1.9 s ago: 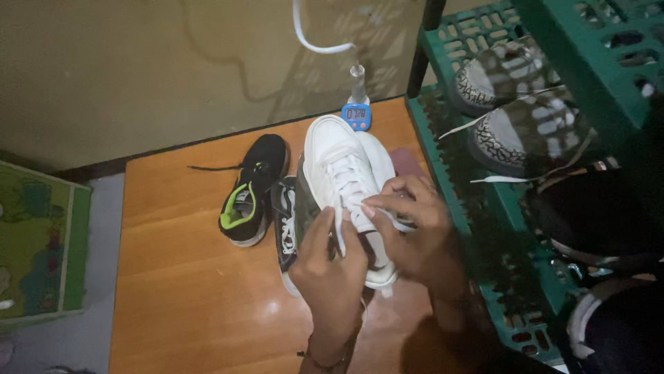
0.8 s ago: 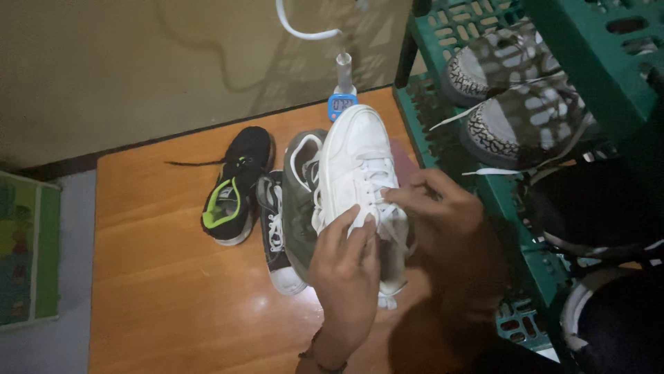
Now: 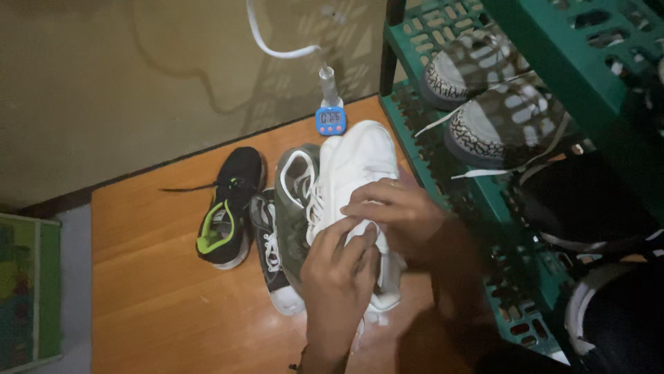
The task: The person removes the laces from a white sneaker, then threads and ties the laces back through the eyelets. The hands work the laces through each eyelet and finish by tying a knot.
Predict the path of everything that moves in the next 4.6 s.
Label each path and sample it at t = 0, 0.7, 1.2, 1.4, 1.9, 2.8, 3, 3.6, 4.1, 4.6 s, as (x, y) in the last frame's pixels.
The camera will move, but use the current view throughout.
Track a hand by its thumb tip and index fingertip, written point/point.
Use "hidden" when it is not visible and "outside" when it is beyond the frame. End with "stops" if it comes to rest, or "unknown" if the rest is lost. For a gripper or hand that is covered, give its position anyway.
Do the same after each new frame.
white sneaker: (363, 203) (367, 203) (356, 199) (341, 191) (287, 171) (308, 155) (314, 154) (310, 162) (300, 157) (300, 156)
white shoelace: (376, 226) (379, 208) (362, 203) (344, 187) (291, 181) (335, 182) (335, 183) (326, 188) (307, 165) (315, 170)
left hand: (370, 250)/(372, 231) (357, 231)/(356, 220) (347, 225)/(339, 218) (332, 223)/(325, 224) (276, 203)/(268, 204) (319, 220)/(318, 226) (321, 216)/(316, 225) (316, 218)/(312, 224) (308, 207)/(302, 213) (310, 214)/(303, 217)
right hand: (375, 224)/(349, 212) (368, 188)/(362, 181) (367, 201)/(356, 181) (362, 216)/(354, 199) (363, 274)/(357, 265) (336, 211)/(337, 203) (352, 222)/(351, 213) (415, 356)/(414, 346) (364, 230)/(359, 221) (352, 210)/(324, 189)

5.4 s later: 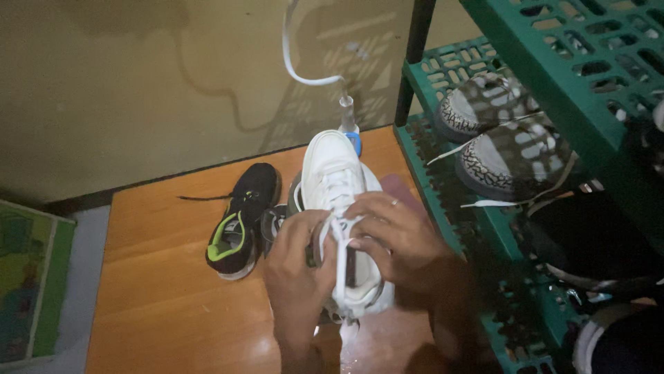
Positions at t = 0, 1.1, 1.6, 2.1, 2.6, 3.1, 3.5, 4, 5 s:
white sneaker: (340, 213) (337, 225) (341, 221) (334, 227) (339, 224) (339, 227) (338, 229) (345, 222) (336, 221)
white shoelace: (340, 216) (341, 236) (358, 235) (345, 234) (345, 221) (355, 221) (349, 231) (356, 228) (339, 214)
left hand: (329, 237)/(323, 218) (321, 256)/(344, 239) (368, 271)/(355, 266) (337, 246)/(340, 236) (361, 249)/(338, 220) (354, 249)/(340, 215) (311, 241)/(322, 247) (360, 253)/(357, 239) (346, 269)/(346, 244)
right hand: (358, 244)/(358, 232) (358, 247)/(353, 230) (367, 217)/(365, 205) (368, 246)/(368, 231) (367, 238)/(361, 231) (388, 230)/(387, 213) (382, 222)/(376, 217) (376, 231)/(369, 223) (346, 263)/(333, 239)

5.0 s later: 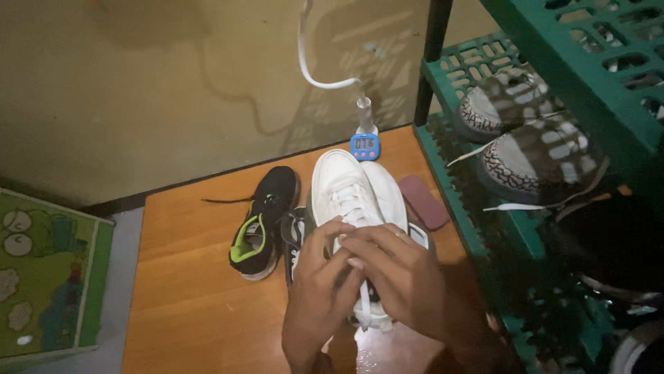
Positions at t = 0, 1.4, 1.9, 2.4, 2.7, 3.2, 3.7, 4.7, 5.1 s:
white sneaker: (351, 220) (341, 187) (355, 180) (356, 209) (353, 222) (341, 225) (346, 224) (365, 212) (371, 212)
white shoelace: (353, 213) (343, 194) (366, 195) (360, 209) (354, 217) (341, 220) (349, 217) (386, 207) (389, 198)
left hand: (362, 268)/(361, 243) (325, 230)/(308, 214) (343, 233)/(335, 232) (340, 243)/(332, 232) (341, 245)/(328, 235) (345, 267)/(322, 249) (344, 252)/(321, 230) (383, 247)/(380, 232) (390, 251)/(383, 234)
right hand: (360, 264)/(347, 239) (391, 228)/(386, 216) (401, 238)/(402, 225) (402, 236)/(395, 229) (393, 239)/(387, 231) (385, 248)/(380, 237) (388, 219)/(383, 207) (400, 214)/(395, 204) (398, 224)/(389, 213)

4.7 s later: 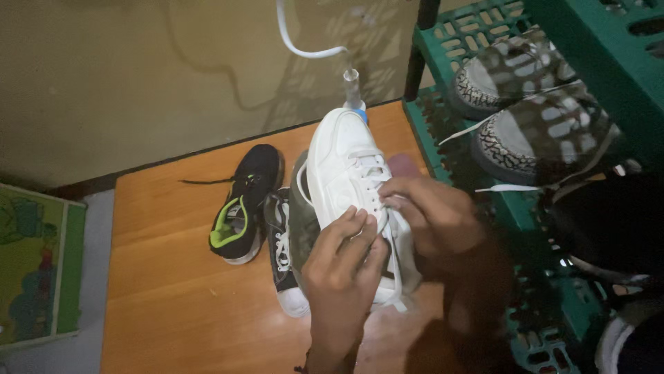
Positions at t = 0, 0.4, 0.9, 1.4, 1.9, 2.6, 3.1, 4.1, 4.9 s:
white sneaker: (355, 197) (361, 198) (353, 203) (349, 201) (344, 204) (345, 195) (345, 194) (309, 162) (317, 175)
white shoelace: (378, 192) (381, 183) (368, 203) (356, 192) (349, 196) (347, 187) (354, 191) (322, 177) (329, 181)
left hand: (374, 235)/(371, 219) (381, 239)/(374, 221) (362, 230)/(350, 210) (347, 223)/(338, 201) (341, 221)/(332, 204) (339, 227)/(332, 201) (333, 222)/(325, 204) (323, 221)/(307, 211) (325, 213)/(320, 205)
right hand: (392, 200)/(388, 189) (390, 211)/(380, 198) (375, 213)/(361, 200) (363, 226)/(363, 209) (362, 236)/(358, 219) (355, 218)/(349, 207) (368, 228)/(362, 216) (354, 241)/(366, 223) (356, 263)/(366, 241)

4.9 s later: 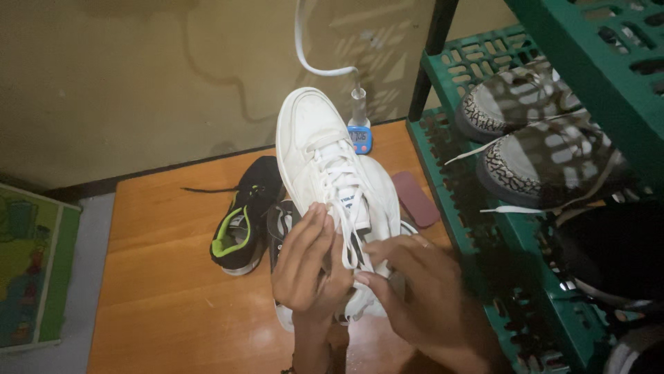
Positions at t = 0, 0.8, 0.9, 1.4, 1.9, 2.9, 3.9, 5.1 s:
white sneaker: (327, 189) (330, 186) (330, 189) (347, 187) (345, 192) (362, 191) (348, 207) (306, 188)
white shoelace: (338, 195) (335, 197) (335, 195) (361, 197) (359, 200) (381, 202) (357, 200) (320, 193)
left hand: (332, 227)/(328, 219) (318, 220)/(313, 209) (318, 218)/(315, 208) (345, 230)/(344, 222) (343, 231)/(342, 227) (366, 238)/(364, 234) (339, 229)/(338, 223) (319, 234)/(316, 235)
right hand: (361, 278)/(373, 256) (408, 365)/(400, 361) (390, 326)/(384, 322) (367, 250)/(363, 232) (370, 256)/(365, 243) (414, 188)/(409, 177) (385, 219)/(395, 198) (352, 277)/(347, 258)

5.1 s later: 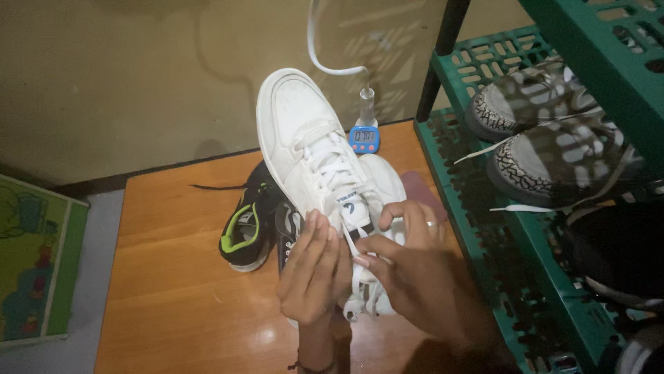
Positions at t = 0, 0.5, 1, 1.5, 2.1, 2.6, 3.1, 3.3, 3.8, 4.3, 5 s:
white sneaker: (322, 182) (354, 180) (341, 193) (363, 209) (364, 218) (360, 211) (365, 215) (353, 215) (357, 215) (348, 225) (357, 220)
white shoelace: (334, 187) (357, 190) (352, 196) (372, 203) (370, 212) (371, 204) (373, 211) (361, 210) (364, 206) (368, 209) (373, 197)
left hand: (334, 228)/(331, 228) (352, 219)/(350, 218) (347, 224)/(343, 222) (355, 234)/(353, 231) (358, 244)/(351, 222) (365, 243)/(365, 227) (365, 242)/(360, 217) (364, 244)/(361, 219) (374, 242)/(364, 219) (339, 236)/(322, 216) (367, 235)/(359, 199)
right hand: (366, 271)/(361, 252) (389, 343)/(389, 328) (387, 230)/(385, 225) (413, 198)/(407, 206) (392, 222)/(387, 198) (388, 219)/(380, 210) (384, 228)/(377, 217) (381, 228)/(373, 215) (380, 240)/(379, 204) (456, 196)/(470, 163) (405, 224)/(412, 193)

